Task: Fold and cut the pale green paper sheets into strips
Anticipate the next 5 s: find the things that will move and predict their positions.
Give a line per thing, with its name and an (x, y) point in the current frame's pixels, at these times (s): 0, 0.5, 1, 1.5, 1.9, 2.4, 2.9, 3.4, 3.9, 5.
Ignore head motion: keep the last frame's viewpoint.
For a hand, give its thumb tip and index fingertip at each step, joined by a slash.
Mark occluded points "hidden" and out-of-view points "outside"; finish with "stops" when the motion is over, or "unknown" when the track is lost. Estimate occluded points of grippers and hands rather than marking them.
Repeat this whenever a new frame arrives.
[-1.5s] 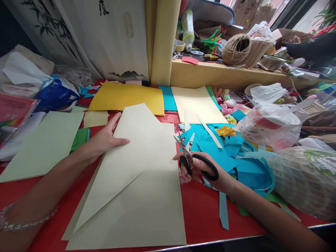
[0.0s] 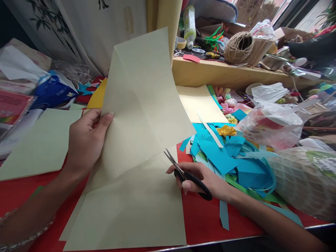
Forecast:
creased pale green paper sheet: (142, 112) (147, 111) (148, 107) (147, 106) (146, 106) (147, 108) (149, 117) (153, 127) (154, 129) (145, 128)
left hand: (114, 116)/(114, 116) (117, 120)/(118, 119) (116, 120)/(117, 120) (115, 120)/(116, 120) (115, 120)/(117, 119) (116, 120)/(117, 119) (120, 122)/(121, 121) (126, 126)/(127, 128) (128, 127)/(128, 130) (124, 124)/(125, 127)
right hand: (180, 185)/(168, 176) (181, 185)/(167, 176) (180, 184)/(167, 176) (180, 182)/(170, 178) (180, 183)/(170, 180) (177, 186)/(172, 180) (174, 183)/(170, 179) (174, 181)/(170, 176) stops

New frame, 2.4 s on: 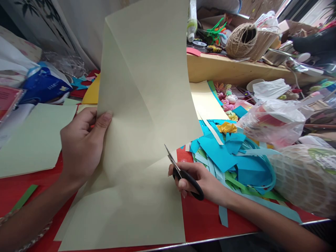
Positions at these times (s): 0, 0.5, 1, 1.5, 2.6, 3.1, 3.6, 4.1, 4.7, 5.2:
black-handled scissors: (180, 173) (180, 172) (181, 170) (181, 169) (185, 171) (192, 167) (187, 167) stops
creased pale green paper sheet: (144, 103) (147, 113) (151, 123) (152, 125) (143, 124) (148, 132) (152, 143) (155, 144) (156, 145) (153, 146)
left hand: (111, 115)/(112, 114) (115, 117)/(117, 117) (122, 122)/(124, 124) (124, 123)/(125, 127) (120, 120)/(121, 123) (128, 123)/(130, 120) (136, 130)/(137, 127) (138, 132)/(139, 131) stops
right hand: (176, 185)/(171, 179) (173, 182)/(169, 177) (173, 179)/(169, 175) (174, 179)/(170, 174) (174, 178)/(170, 178) (190, 174)/(176, 171) (182, 174)/(181, 184) (181, 173)/(180, 180) (178, 174)/(177, 177) (179, 171)/(170, 173)

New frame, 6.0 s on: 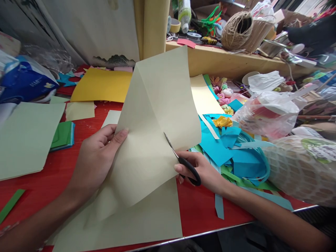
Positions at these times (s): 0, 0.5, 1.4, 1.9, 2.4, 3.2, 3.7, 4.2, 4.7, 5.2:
black-handled scissors: (180, 160) (179, 159) (181, 158) (181, 157) (180, 155) (182, 155) (182, 153) (182, 152) (183, 151) (185, 150)
creased pale green paper sheet: (145, 141) (145, 142) (148, 156) (148, 162) (149, 168) (150, 175) (151, 178) (152, 179) (153, 184) (155, 187)
left hand: (130, 132)/(128, 127) (128, 135)/(130, 126) (134, 140)/(137, 131) (141, 142)/(141, 137) (142, 145)/(144, 140) (149, 146)/(150, 145) (153, 146)/(151, 147) (156, 151)/(153, 150) (159, 153)/(155, 154) (161, 158)/(156, 156)
right hand: (170, 171)/(179, 173) (169, 173)/(178, 173) (171, 169)/(175, 170) (172, 165)/(180, 170) (172, 163)/(182, 168) (174, 162)/(178, 167) (174, 161)/(178, 165) (173, 161)/(181, 165) (173, 160)/(180, 163) (174, 159)/(175, 158)

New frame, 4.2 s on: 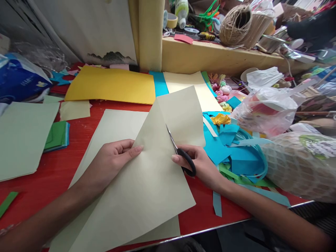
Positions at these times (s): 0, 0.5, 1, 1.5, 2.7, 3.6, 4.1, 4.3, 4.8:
black-handled scissors: (179, 150) (180, 150) (182, 149) (183, 146) (189, 145) (189, 143) (217, 129) (218, 118) (208, 125)
creased pale green paper sheet: (148, 179) (149, 184) (151, 187) (154, 190) (159, 196) (159, 201) (121, 172) (122, 170) (121, 162)
pale green paper offcut strip: hidden hidden hidden hidden (188, 119) (185, 121) (171, 143) stops
left hand: (153, 150)/(150, 150) (155, 152)/(151, 154) (157, 157)/(152, 156) (157, 155)/(154, 159) (161, 160)/(160, 164) (163, 168)/(158, 177) (131, 139)/(128, 139) (126, 140)/(124, 121) (130, 186)/(134, 168)
right hand: (169, 160)/(178, 164) (170, 159)/(177, 162) (171, 159)/(172, 157) (173, 156)/(170, 155) (175, 152)/(175, 152) (176, 148)/(177, 149) (215, 122)/(198, 122) (208, 119)/(205, 110) (212, 127)/(213, 124)

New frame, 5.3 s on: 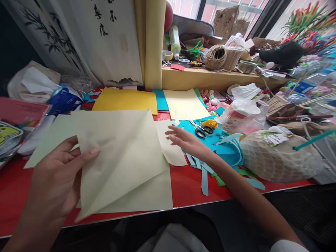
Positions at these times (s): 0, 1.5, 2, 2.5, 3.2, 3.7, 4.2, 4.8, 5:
creased pale green paper sheet: (120, 155) (136, 169) (155, 172) (157, 177) (157, 177) (158, 179) (167, 178) (164, 175) (165, 175)
left hand: (100, 151)/(89, 134) (96, 184)/(111, 171) (137, 211)/(157, 198) (150, 137)/(150, 130) (148, 140)/(149, 135) (149, 139)/(148, 136) (147, 142)/(149, 142) (147, 139)/(147, 137) (150, 141)/(148, 136)
right hand: (171, 135)/(166, 127) (168, 128)/(161, 134) (161, 136)/(157, 135) (163, 134)/(158, 133) (165, 133)/(162, 142) (166, 134)/(166, 143) (171, 131)/(169, 140) (169, 133)/(168, 137) (168, 133)/(167, 139)

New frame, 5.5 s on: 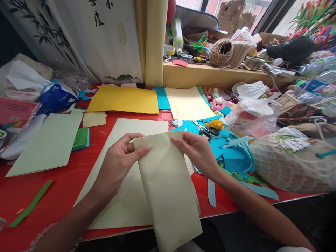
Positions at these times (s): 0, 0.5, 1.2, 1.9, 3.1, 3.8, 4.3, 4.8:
creased pale green paper sheet: (167, 188) (168, 186) (170, 186) (174, 192) (163, 190) (158, 184) (155, 173) (150, 168)
left hand: (151, 148)/(144, 137) (151, 148)/(144, 139) (145, 142)/(141, 141) (144, 138)/(145, 140) (135, 132)/(137, 135) (135, 132)/(137, 136) (135, 132)/(136, 139) (137, 134)/(134, 142)
right hand: (173, 137)/(173, 146) (175, 135)/(183, 148) (176, 134)/(181, 148) (177, 133)/(178, 146) (134, 129)/(135, 134) (129, 123)/(135, 127) (125, 118)/(131, 126) (121, 107)/(130, 115)

